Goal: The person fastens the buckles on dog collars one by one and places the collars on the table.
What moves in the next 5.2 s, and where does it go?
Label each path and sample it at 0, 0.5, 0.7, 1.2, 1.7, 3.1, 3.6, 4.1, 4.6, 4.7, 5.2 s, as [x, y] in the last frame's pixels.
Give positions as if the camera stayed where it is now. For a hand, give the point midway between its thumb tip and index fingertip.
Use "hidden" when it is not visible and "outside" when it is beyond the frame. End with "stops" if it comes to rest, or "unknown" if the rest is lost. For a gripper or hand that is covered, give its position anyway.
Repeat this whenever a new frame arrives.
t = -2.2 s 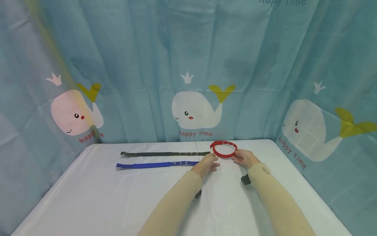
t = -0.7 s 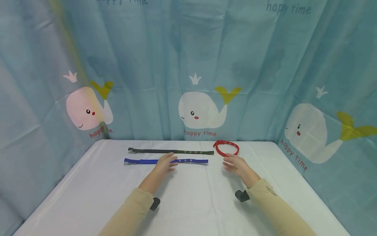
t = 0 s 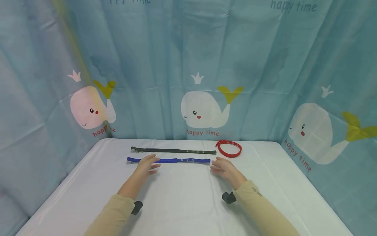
blue dog collar: [168, 161] [168, 161] [168, 161] [168, 160] [168, 161] [172, 164] [174, 164] [177, 168] [179, 169] [179, 170] [182, 168]
left hand: [151, 158] [137, 162] [130, 162] [115, 163] [123, 162] [132, 154] [136, 148] [134, 144] [142, 144] [144, 145] [149, 147]
right hand: [212, 162] [207, 163] [205, 163] [203, 163] [202, 163] [203, 156] [207, 150] [209, 148] stops

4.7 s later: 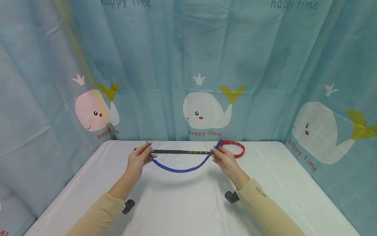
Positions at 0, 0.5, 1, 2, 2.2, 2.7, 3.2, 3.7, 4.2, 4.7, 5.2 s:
blue dog collar: [181, 170] [185, 169] [189, 170] [193, 165] [193, 164] [193, 165] [193, 166] stops
left hand: [146, 146] [151, 147] [156, 144] [166, 139] [166, 140] [169, 141] [175, 142] [180, 144] [181, 145] [187, 149] [187, 144]
right hand: [211, 148] [210, 146] [211, 145] [207, 143] [207, 142] [205, 145] [202, 147] [199, 151] stops

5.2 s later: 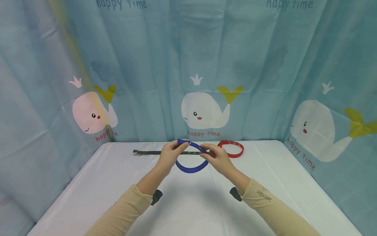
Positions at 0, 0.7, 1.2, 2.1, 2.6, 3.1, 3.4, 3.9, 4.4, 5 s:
blue dog collar: [192, 168] [189, 166] [186, 170] [192, 175] [192, 173] [189, 167] [187, 166] [186, 167] [184, 169] [181, 171]
left hand: [185, 144] [187, 146] [188, 147] [198, 159] [198, 164] [186, 155] [184, 156] [186, 158] [185, 160] [183, 161]
right hand: [196, 152] [197, 157] [196, 157] [184, 147] [189, 135] [200, 128] [197, 139] [195, 156] [193, 159] [190, 161]

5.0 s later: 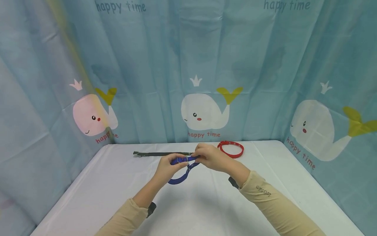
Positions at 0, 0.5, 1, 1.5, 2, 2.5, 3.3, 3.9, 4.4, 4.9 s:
left hand: [183, 162] [185, 160] [184, 159] [183, 157] [185, 158] [189, 163] [187, 162] [187, 166] [188, 168] [185, 171]
right hand: [190, 162] [190, 161] [188, 155] [189, 156] [187, 151] [180, 155] [194, 136] [189, 142] [187, 146] [186, 150]

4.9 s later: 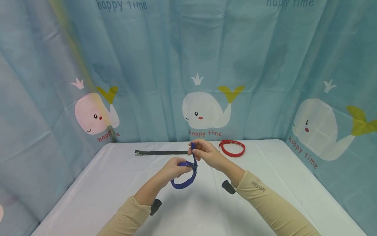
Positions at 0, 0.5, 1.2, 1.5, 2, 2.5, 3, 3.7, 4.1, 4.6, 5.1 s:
blue dog collar: [185, 173] [185, 169] [184, 168] [184, 167] [183, 169] [182, 169] [181, 169] [182, 169] [184, 164] [202, 162] [211, 166]
left hand: [186, 171] [185, 163] [182, 155] [182, 156] [184, 158] [183, 158] [183, 160] [181, 156] [175, 151] [186, 155] [198, 166]
right hand: [187, 150] [187, 152] [189, 151] [188, 151] [188, 149] [191, 156] [187, 158] [187, 156] [190, 167] [206, 158] [217, 163]

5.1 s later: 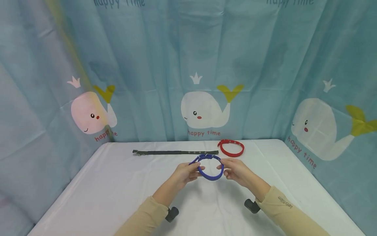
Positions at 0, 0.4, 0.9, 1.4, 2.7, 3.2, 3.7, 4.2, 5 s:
blue dog collar: [210, 167] [218, 165] [230, 167] [236, 167] stops
left hand: [197, 166] [206, 166] [217, 171] [221, 171] [221, 170] [205, 170] [183, 168] [159, 165] [127, 157]
right hand: [216, 163] [225, 168] [238, 172] [243, 172] [247, 172] [247, 170] [225, 158] [213, 157] [210, 155]

